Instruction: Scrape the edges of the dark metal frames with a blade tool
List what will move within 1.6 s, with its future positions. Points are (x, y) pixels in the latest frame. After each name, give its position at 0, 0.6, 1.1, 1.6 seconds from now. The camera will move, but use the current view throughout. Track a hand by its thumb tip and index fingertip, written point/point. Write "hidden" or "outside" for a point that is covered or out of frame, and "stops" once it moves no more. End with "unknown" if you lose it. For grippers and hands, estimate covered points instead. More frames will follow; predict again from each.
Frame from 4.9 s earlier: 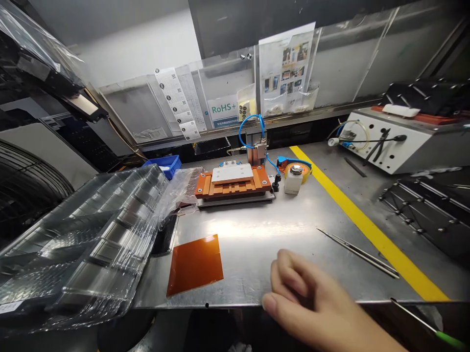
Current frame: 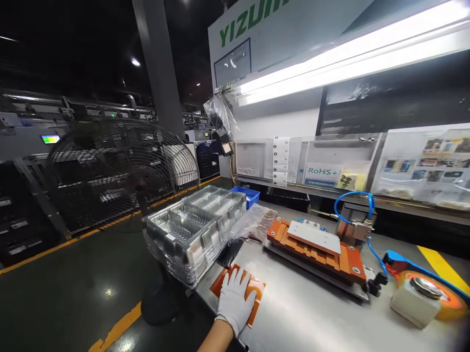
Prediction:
orange translucent sheet: (238, 291) (234, 280) (230, 278) (223, 276)
left hand: (255, 292)/(249, 274) (245, 281)/(243, 264) (265, 286)/(261, 268) (254, 276)/(246, 259)

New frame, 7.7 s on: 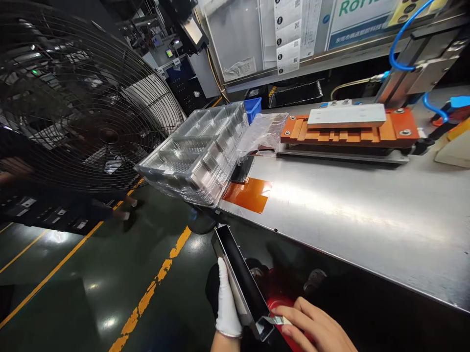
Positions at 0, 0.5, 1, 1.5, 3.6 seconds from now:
slim metal blade tool: hidden (290, 305) (277, 317) (274, 301) (286, 272)
dark metal frame: (242, 281) (240, 285) (252, 298) (257, 302) (257, 309)
left hand: (225, 257)/(247, 261) (222, 262)/(242, 271) (236, 272)/(258, 287) (247, 275)/(267, 299) (249, 300)/(262, 300)

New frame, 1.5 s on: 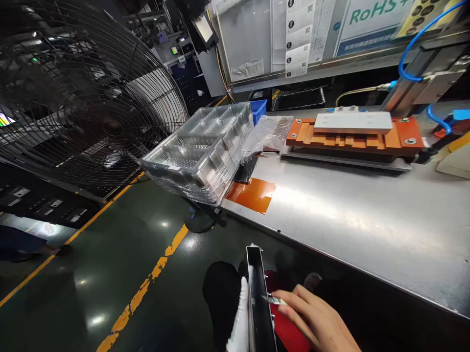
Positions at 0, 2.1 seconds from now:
slim metal blade tool: (276, 300) (287, 272)
left hand: (249, 273)/(269, 298) (250, 298)/(262, 299)
right hand: (283, 308)/(272, 299) (294, 274)/(287, 281)

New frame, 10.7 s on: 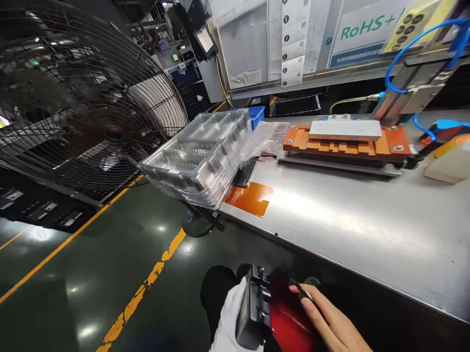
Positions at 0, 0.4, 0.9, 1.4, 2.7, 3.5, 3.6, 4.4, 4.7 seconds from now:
slim metal blade tool: (303, 292) (299, 309) (301, 304) (295, 304) hidden (296, 306) (297, 312) (286, 308) (285, 314)
dark metal frame: (254, 307) (268, 322) (269, 320) (271, 317) (262, 311) (263, 305) (263, 306) (237, 294) (239, 297)
left hand: (255, 332)/(242, 283) (242, 326)/(246, 297) unknown
right hand: (301, 301)/(290, 291) (286, 310)/(308, 326) (289, 308)/(303, 320) (297, 301)/(302, 323) unknown

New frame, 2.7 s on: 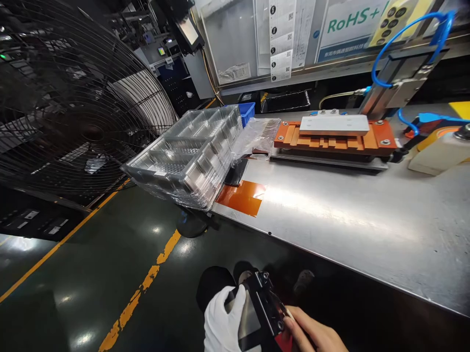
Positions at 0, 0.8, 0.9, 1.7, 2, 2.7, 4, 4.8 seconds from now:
slim metal blade tool: hidden (290, 307) (291, 313) (280, 309) (280, 314) (292, 300) (291, 310) (284, 315)
dark metal frame: (257, 312) (258, 306) (258, 307) (232, 298) (234, 300) (235, 303) (233, 300) (233, 299)
left hand: (239, 311)/(237, 286) (244, 321)/(240, 282) (246, 321)/(241, 281) (228, 303)/(248, 273) (232, 300)/(251, 276) (232, 312)/(252, 279) (229, 314)/(251, 285) (232, 308)/(251, 279)

